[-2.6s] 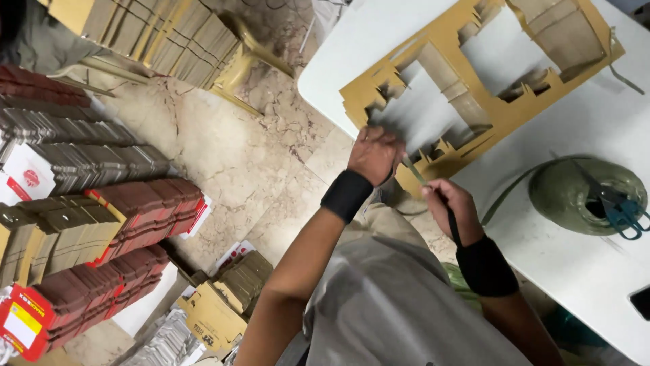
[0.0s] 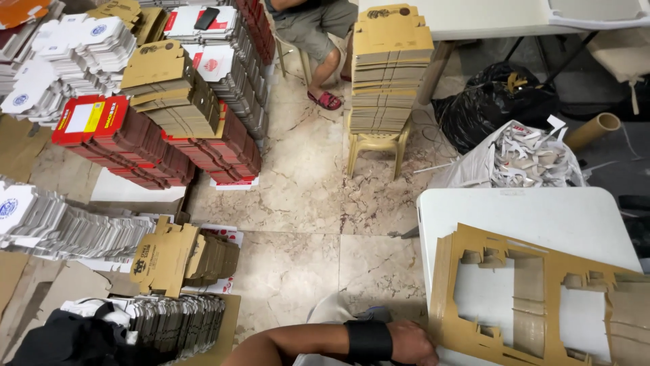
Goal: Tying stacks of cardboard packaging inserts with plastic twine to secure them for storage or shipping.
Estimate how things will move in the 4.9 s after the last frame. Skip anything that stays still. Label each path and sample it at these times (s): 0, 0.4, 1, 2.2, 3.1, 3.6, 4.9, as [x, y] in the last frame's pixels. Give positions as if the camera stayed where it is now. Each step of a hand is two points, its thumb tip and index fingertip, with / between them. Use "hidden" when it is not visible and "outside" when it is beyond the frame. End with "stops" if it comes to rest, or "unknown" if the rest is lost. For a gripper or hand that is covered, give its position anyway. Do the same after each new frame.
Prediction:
left hand: [422, 363]/[418, 364] outside outside outside outside outside outside

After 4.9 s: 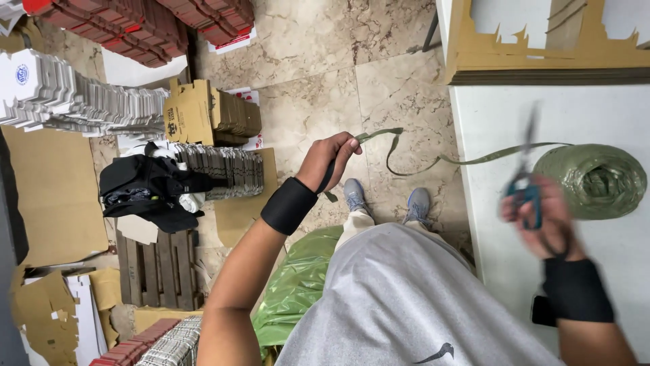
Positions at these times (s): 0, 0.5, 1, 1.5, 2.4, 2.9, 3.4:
teal-handled scissors: [526, 178] [425, 162] [440, 160] [623, 183] [615, 182] stops
length of green plastic twine: [384, 132] [383, 138] [381, 140] [377, 144] [397, 165] [415, 180] [369, 187]
left hand: [355, 142]/[359, 154] [353, 150]/[357, 160] [345, 155]/[351, 165] [350, 164]/[350, 169] [359, 188]/[367, 186] [381, 205]/[385, 200] [363, 192]/[363, 182]
right hand: [525, 210]/[525, 177] [447, 195]/[423, 162] [435, 186]/[442, 162] [595, 190]/[630, 191] [593, 211]/[624, 186] [450, 164]/[444, 166] [376, 189]/[387, 197]

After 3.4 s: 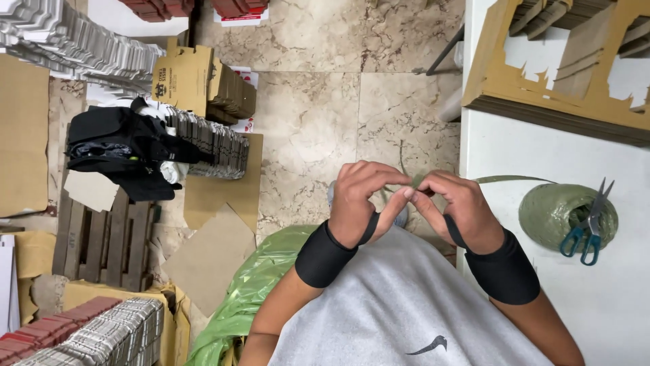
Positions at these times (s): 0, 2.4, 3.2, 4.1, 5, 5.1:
stack of brown die-cut cardboard frames: [579, 71] [579, 71] [617, 58] [579, 105] [536, 110] [530, 115]
length of green plastic twine: [410, 187] hidden [627, 48] hidden [503, 147] [506, 150]
left hand: [410, 191]/[412, 181] [355, 62]/[338, 70] outside outside [478, 24]/[456, 36] [457, 43]/[448, 50]

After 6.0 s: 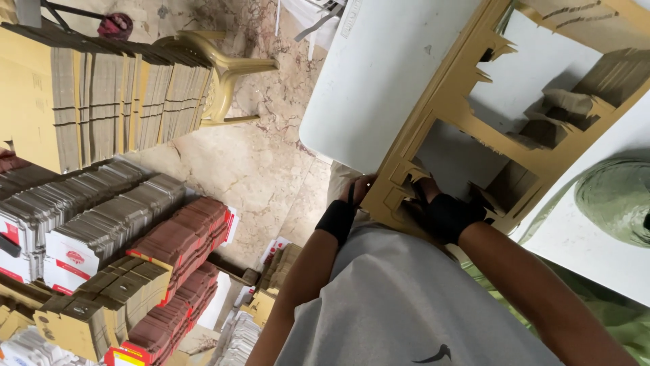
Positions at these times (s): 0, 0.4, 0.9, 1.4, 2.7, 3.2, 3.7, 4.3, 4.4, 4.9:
length of green plastic twine: [462, 200] [415, 182] [354, 158] [398, 199] [367, 214] [363, 198] [360, 205] [389, 189] [384, 188] [393, 194]
left hand: [373, 171]/[374, 178] [374, 173]/[376, 180] [324, 150]/[331, 157] [386, 204]/[385, 201] [369, 214]/[372, 214] [365, 194]/[366, 195] [367, 183]/[374, 191] [373, 150]/[384, 159] [367, 142]/[377, 151] [375, 137]/[372, 138]
right hand: [407, 180]/[420, 198] [408, 181]/[420, 188] [420, 191]/[434, 186] [421, 205]/[422, 208] [378, 201]/[372, 197] [379, 201]/[373, 202] [368, 204]/[368, 206] [391, 239]/[397, 236] [388, 241]/[395, 241] [399, 236]/[406, 243]

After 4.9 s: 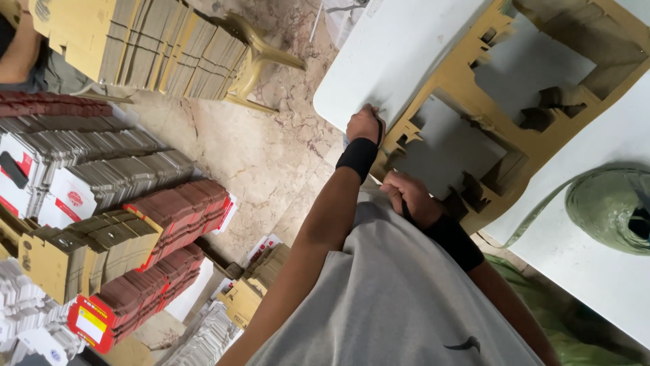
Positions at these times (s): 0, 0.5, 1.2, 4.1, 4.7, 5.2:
length of green plastic twine: [384, 158] [379, 144] [377, 125] [359, 120] [379, 139] [379, 139]
left hand: [376, 110]/[374, 114] [371, 112]/[371, 111] [361, 119]/[363, 111] [318, 140]/[340, 157] [320, 237]/[344, 244] [336, 246]/[349, 245]
right hand: [381, 182]/[387, 192] [394, 162]/[394, 174] [373, 130]/[374, 126] [375, 171]/[370, 142] [380, 240]/[380, 233] [518, 232]/[518, 227]

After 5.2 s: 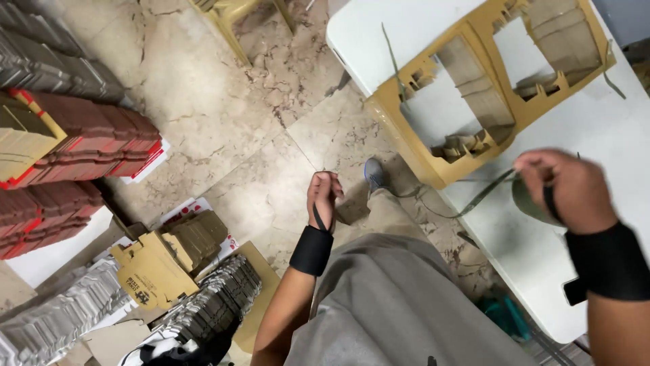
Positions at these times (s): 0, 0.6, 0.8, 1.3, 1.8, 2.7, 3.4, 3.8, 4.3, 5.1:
length of green plastic twine: [485, 191] [482, 90] [473, 97] [455, 124] [435, 159] [482, 180] [482, 158] [475, 178] [481, 176] [494, 183]
left hand: [326, 174]/[338, 179] [394, 156]/[398, 158] [383, 169]/[385, 167] [395, 188]/[396, 185] [434, 216]/[434, 222] [509, 201]/[503, 204] [495, 155]/[494, 156] [482, 171]/[490, 165] [485, 174]/[480, 176] [498, 163]/[511, 168]
right hand: [518, 167]/[517, 165] [430, 121]/[442, 127] [416, 132]/[430, 139] [411, 168]/[420, 162] [436, 149]/[441, 139] [462, 164]/[466, 165] [476, 165]/[465, 176] [482, 170]/[474, 183] [481, 184]/[474, 184] [474, 179]/[472, 179]

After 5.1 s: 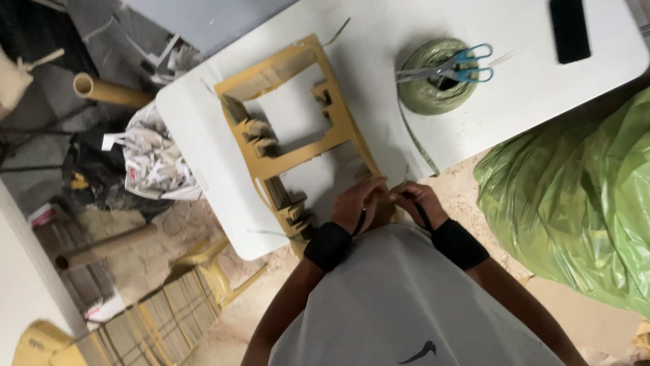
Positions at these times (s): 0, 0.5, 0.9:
length of green plastic twine: [396, 186] [389, 195] [389, 202]
left hand: [376, 192]/[384, 177] [382, 200]/[385, 193] [375, 202]/[380, 190]
right hand: [389, 196]/[389, 194] [395, 198]/[395, 199] [394, 205]/[392, 211]

